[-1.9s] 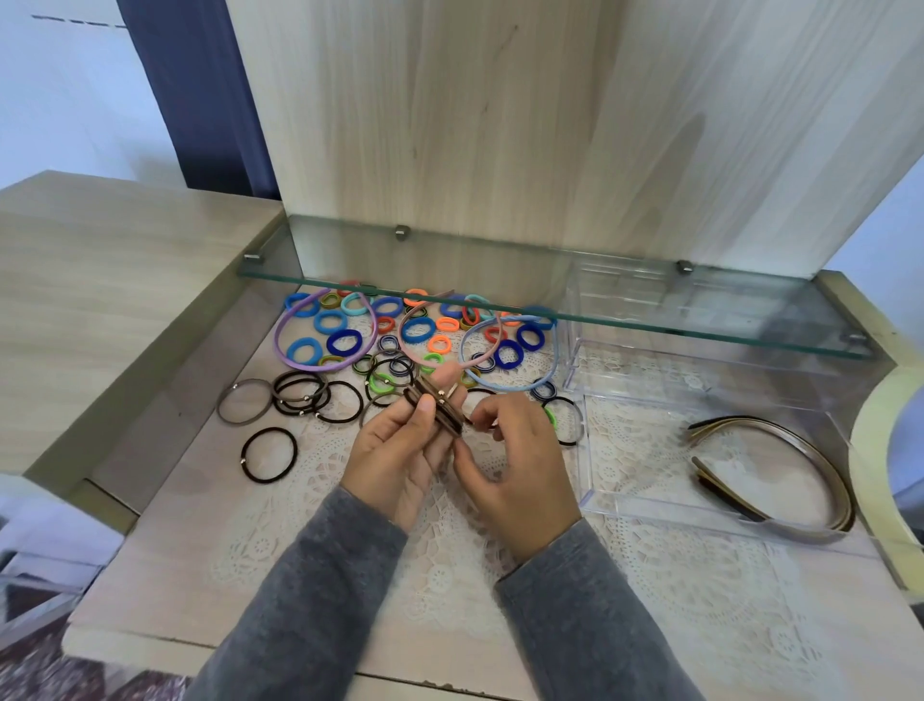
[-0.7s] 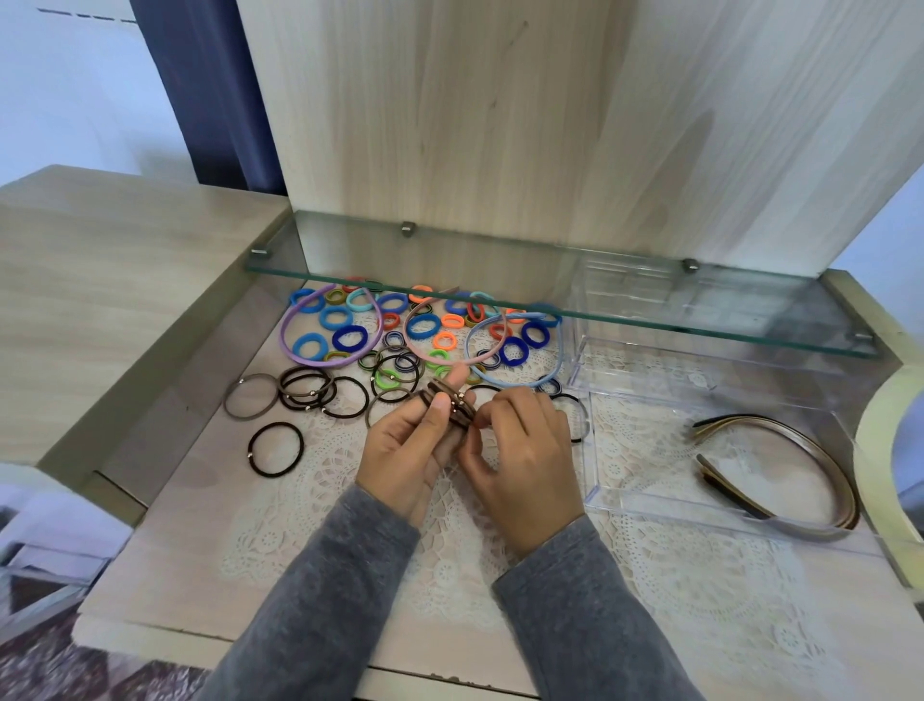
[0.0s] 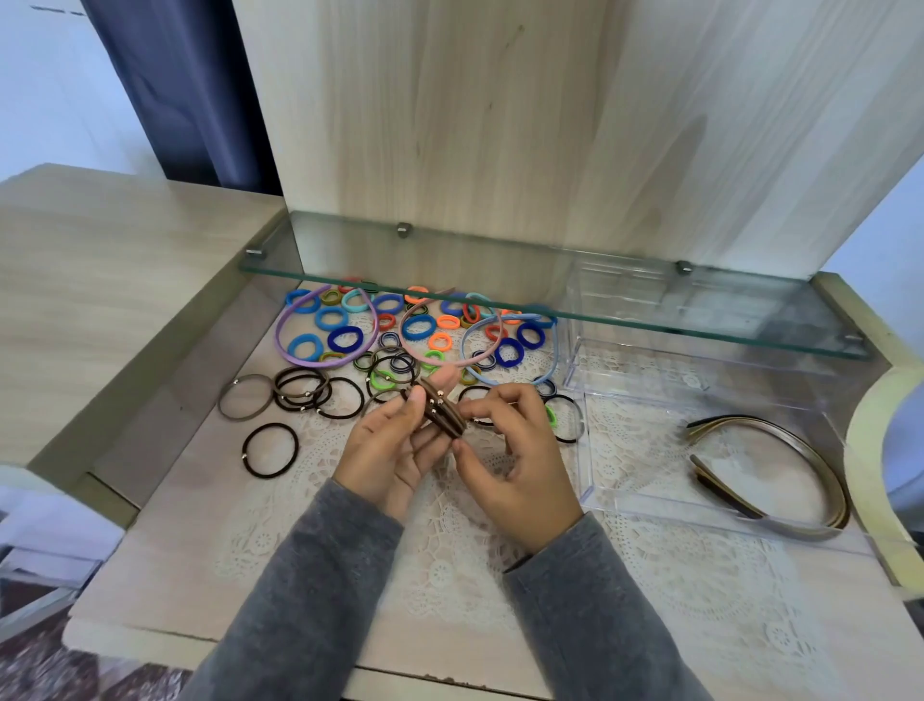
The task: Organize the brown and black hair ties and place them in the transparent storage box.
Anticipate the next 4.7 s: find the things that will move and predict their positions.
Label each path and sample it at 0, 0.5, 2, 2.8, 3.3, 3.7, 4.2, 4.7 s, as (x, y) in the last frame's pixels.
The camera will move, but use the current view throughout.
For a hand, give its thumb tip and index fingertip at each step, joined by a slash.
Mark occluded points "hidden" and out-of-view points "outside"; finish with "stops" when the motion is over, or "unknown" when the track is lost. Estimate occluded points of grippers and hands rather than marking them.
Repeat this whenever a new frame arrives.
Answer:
bunch of brown hair ties: (440, 409) (433, 425) (536, 397) (631, 431) (619, 466) (610, 470) stops
left hand: (421, 392)/(450, 371) (435, 402)/(461, 401) (534, 380)/(524, 390) (627, 400)/(607, 395) (602, 435)/(594, 418) (616, 457)/(602, 432) (624, 441)/(606, 432) (594, 426)/(601, 426)
right hand: (455, 438)/(456, 408) (434, 460)/(442, 447) (547, 422)/(543, 405) (655, 482)/(638, 481) (608, 496)/(620, 493) (650, 459)/(633, 467) (663, 445)/(642, 461) (641, 440)/(624, 446)

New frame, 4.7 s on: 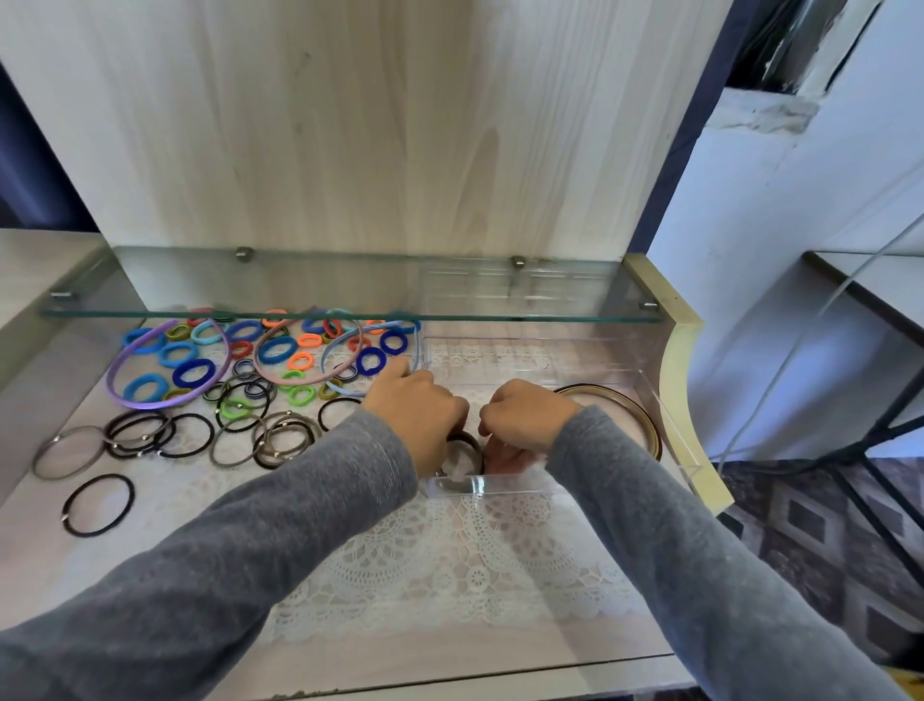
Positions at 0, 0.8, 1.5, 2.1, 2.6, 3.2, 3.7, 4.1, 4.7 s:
black hair tie: (425, 417) (425, 417) (425, 417) (425, 417) (425, 417) (419, 414) (381, 418) hidden hidden
left hand: (444, 416)/(455, 415) (405, 430)/(434, 405) (432, 458)/(451, 436) (473, 506)/(443, 431) (477, 506)/(449, 430) (387, 440)/(414, 406) (360, 425)/(380, 400) (483, 511)/(465, 419) (476, 500)/(449, 439)
right hand: (488, 422)/(480, 430) (503, 420)/(488, 435) (499, 414)/(467, 430) (483, 453)/(448, 477) (523, 427)/(479, 426) (514, 425)/(483, 401) (513, 422)/(483, 408) (501, 427)/(468, 430) (519, 449)/(493, 461)

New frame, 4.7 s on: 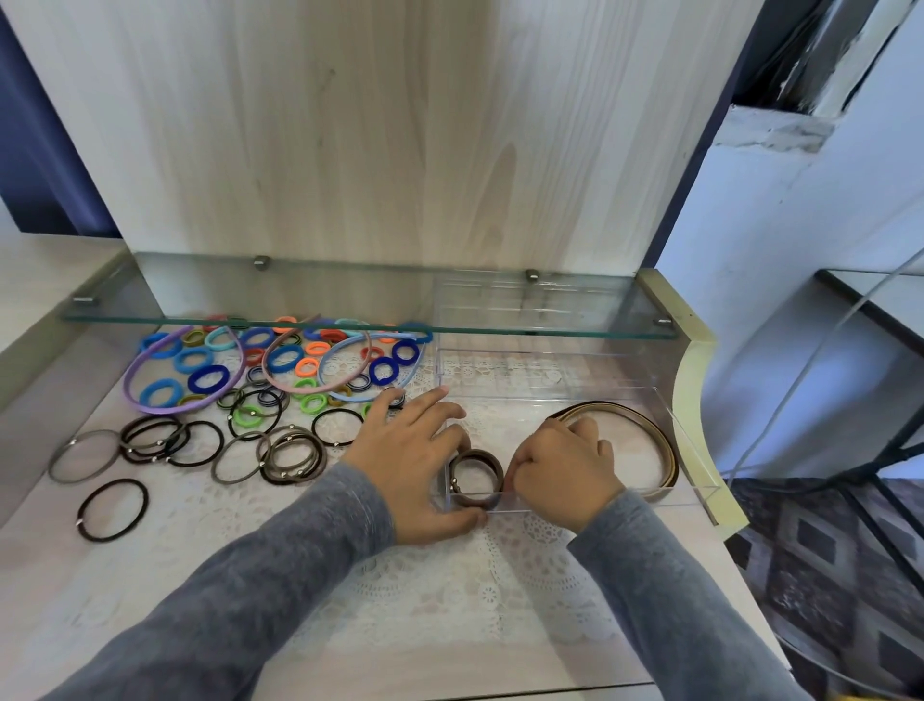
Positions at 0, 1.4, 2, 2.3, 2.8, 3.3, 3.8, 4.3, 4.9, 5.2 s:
black hair tie: hidden hidden (338, 449) (338, 449) (340, 451) (304, 471) (265, 511) (272, 511) (272, 511) hidden
black hair tie: (336, 426) (336, 426) (336, 426) (336, 426) (336, 426) (336, 426) (336, 426) (343, 425) (356, 424) (343, 421)
black hair tie: (113, 510) (113, 510) (113, 510) (113, 510) (113, 510) (113, 510) (119, 506) (131, 497) (242, 492) (275, 505)
brown hair tie: (238, 460) hidden (211, 469) (212, 464) (250, 506) (263, 518) (263, 521) hidden hidden hidden
left hand: (488, 515)/(461, 452) (222, 481)/(227, 439) (234, 485)/(231, 477) (225, 484)/(222, 485) (238, 526)/(245, 517) (230, 519)/(248, 503) (69, 532)/(103, 502) (80, 528)/(93, 515) (223, 510)/(229, 505) (255, 518)/(264, 514)
right hand: (532, 464)/(504, 475) (387, 466)/(383, 454) (377, 471)/(369, 461) (364, 487)/(364, 458) (369, 478)/(366, 468) (307, 481)/(301, 477) (296, 514)/(290, 510) (356, 457)/(343, 438) (360, 441)/(358, 442) (346, 441)/(340, 440)

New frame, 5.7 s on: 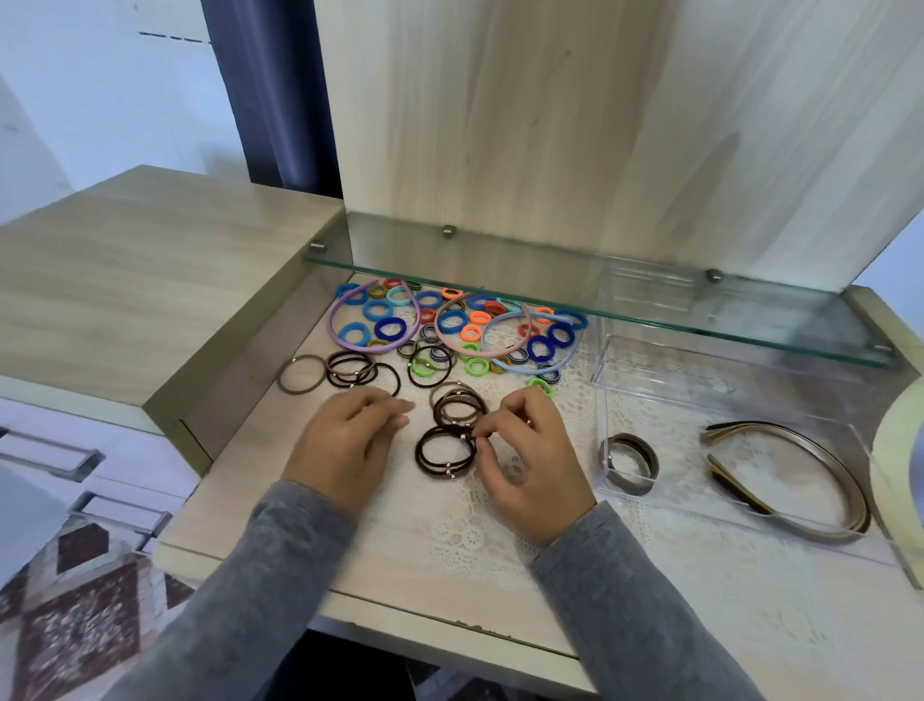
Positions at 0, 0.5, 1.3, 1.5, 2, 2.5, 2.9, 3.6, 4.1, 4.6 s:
bunch of black hair ties: hidden hidden hidden hidden hidden (446, 448) (443, 454) (474, 395) (506, 376) (491, 382)
black hair tie: (378, 380) (378, 380) (406, 380) (451, 438) (458, 438) hidden hidden hidden hidden hidden
left hand: (398, 412)/(405, 404) (315, 395)/(307, 387) (390, 388)/(393, 390) (436, 421)/(442, 414) (456, 451)/(464, 447) (393, 406)/(388, 372) (398, 402)/(391, 368) (404, 349)/(428, 355) (466, 354)/(487, 363) (477, 363)/(508, 364)
right hand: (484, 433)/(480, 430) (468, 449)/(465, 447) (497, 427)/(486, 420) (500, 425)/(489, 418) (500, 422)/(491, 420) (470, 474)/(459, 442) (459, 471)/(457, 458) (473, 413)/(478, 407) (495, 389)/(499, 380) (484, 404)/(486, 394)

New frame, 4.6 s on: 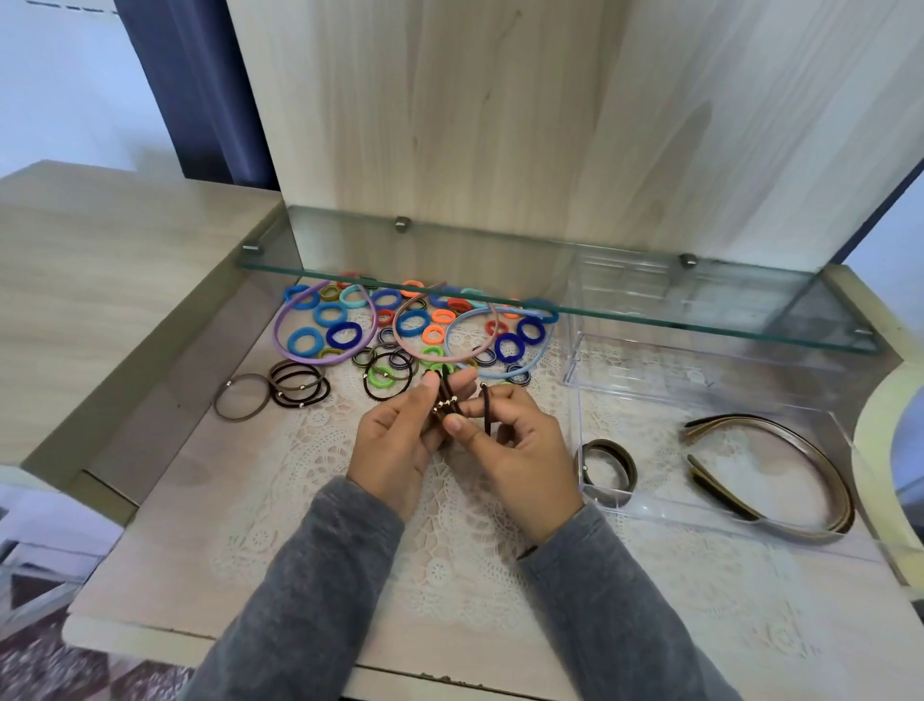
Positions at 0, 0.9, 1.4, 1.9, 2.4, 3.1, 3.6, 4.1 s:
bunch of black hair ties: (450, 396) (444, 408) (448, 409) (440, 396) (446, 397) (447, 399) (583, 403) (662, 446)
left hand: (432, 377)/(468, 375) (425, 378)/(455, 371) (433, 384)/(455, 382) (419, 377)/(452, 362) (419, 376)/(457, 364) (395, 353)/(472, 373) (581, 383)/(569, 396) (658, 411)/(640, 424)
right hand: (445, 420)/(446, 409) (498, 388)/(464, 401) (482, 396)/(477, 362) (475, 409)/(462, 374) (451, 427)/(447, 398) (456, 434)/(460, 421) (618, 441)/(624, 431) (701, 499)/(687, 493)

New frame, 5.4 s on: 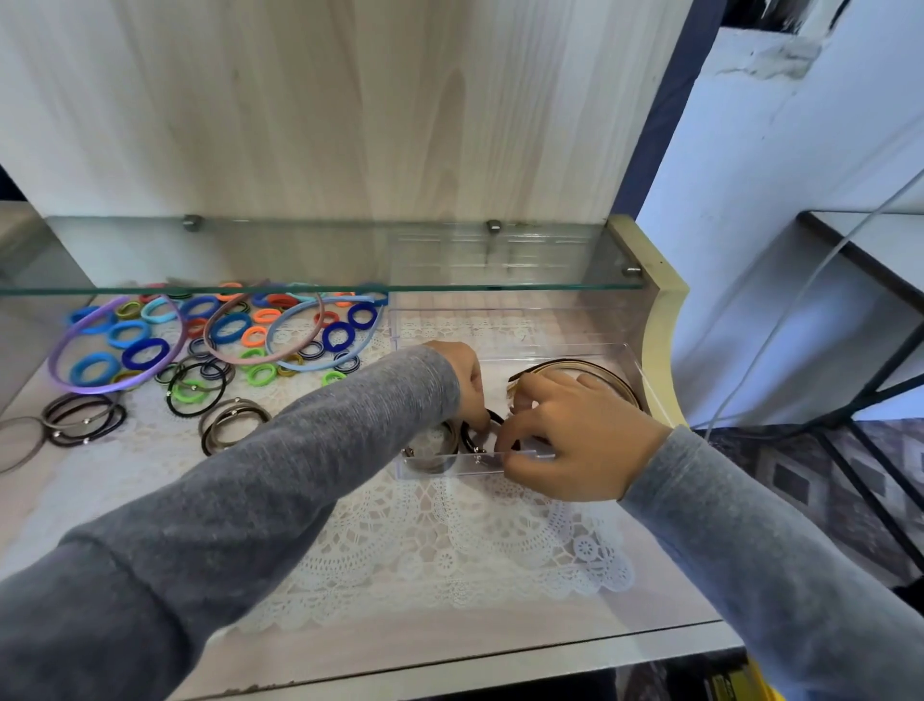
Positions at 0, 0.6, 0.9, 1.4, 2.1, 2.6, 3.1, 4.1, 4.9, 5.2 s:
left hand: (490, 425)/(480, 406) (450, 385)/(473, 387) (456, 409)/(467, 398) (458, 404)/(470, 399) (441, 381)/(483, 385) (440, 388)/(475, 394) (449, 395)/(482, 396) (453, 400)/(486, 392) (444, 394)/(481, 394) (440, 395)/(479, 392)
right hand: (501, 452)/(484, 452) (549, 420)/(531, 438) (541, 418)/(528, 435) (537, 422)/(520, 441) (512, 416)/(477, 434) (494, 424)/(492, 431) (505, 421)/(477, 441) (526, 410)/(485, 427) (503, 415)/(480, 426) (518, 412)/(486, 419)

